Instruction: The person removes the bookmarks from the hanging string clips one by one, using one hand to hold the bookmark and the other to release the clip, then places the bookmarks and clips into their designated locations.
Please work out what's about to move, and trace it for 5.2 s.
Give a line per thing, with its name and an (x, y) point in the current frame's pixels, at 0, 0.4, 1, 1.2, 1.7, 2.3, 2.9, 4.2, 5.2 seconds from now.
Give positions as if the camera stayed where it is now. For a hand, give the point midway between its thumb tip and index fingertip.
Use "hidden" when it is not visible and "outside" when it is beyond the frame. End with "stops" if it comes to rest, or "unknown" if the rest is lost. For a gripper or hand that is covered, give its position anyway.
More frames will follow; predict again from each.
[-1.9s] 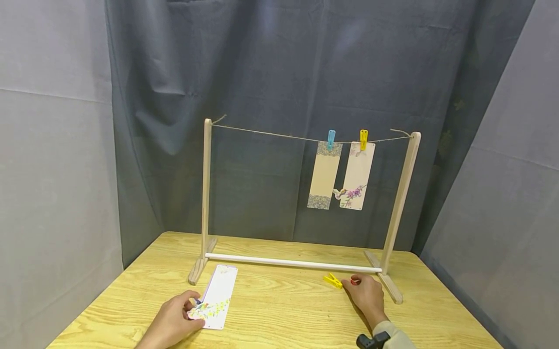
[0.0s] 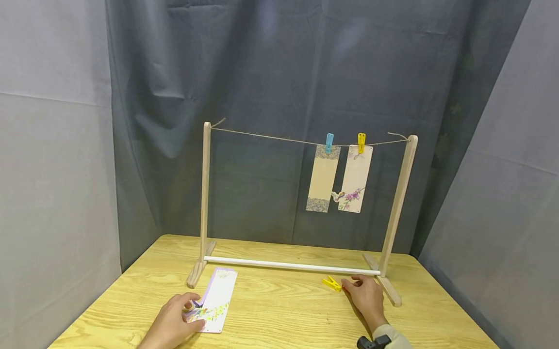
left hand: (214, 307) (214, 307) (215, 307) (214, 306) (218, 302) (225, 288) (236, 273) (266, 250) (274, 233)
right hand: (354, 276) (354, 275) (355, 274) (354, 273) (359, 266) (352, 257) (347, 244) (346, 224) (355, 201)

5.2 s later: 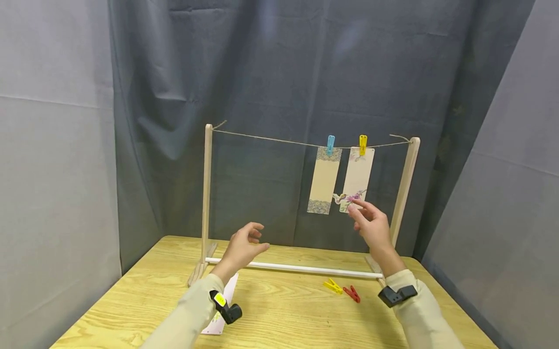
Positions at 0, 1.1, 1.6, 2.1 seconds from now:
left hand: (275, 235) (296, 218) (308, 211) (316, 205)
right hand: (356, 203) (350, 176) (354, 165) (353, 150)

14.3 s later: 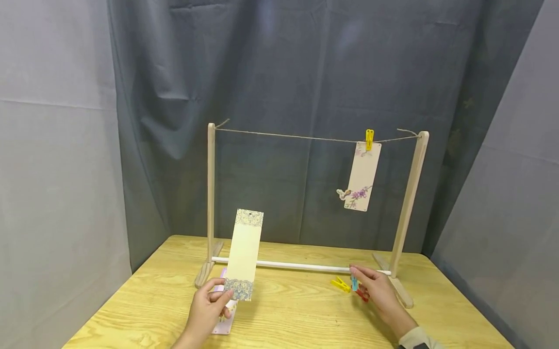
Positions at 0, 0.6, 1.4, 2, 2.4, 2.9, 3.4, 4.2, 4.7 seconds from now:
cream bookmark with gray patterned ends: (245, 254) (240, 263) (230, 282) (232, 286) (230, 292) (227, 300) stops
blue clothespin: (355, 282) (349, 301) (349, 304) (350, 295) stops
left hand: (241, 282) (236, 288) (224, 304) (226, 309) (224, 312) (224, 312) (227, 314) (227, 319) (227, 319)
right hand: (357, 264) (345, 282) (347, 287) stops

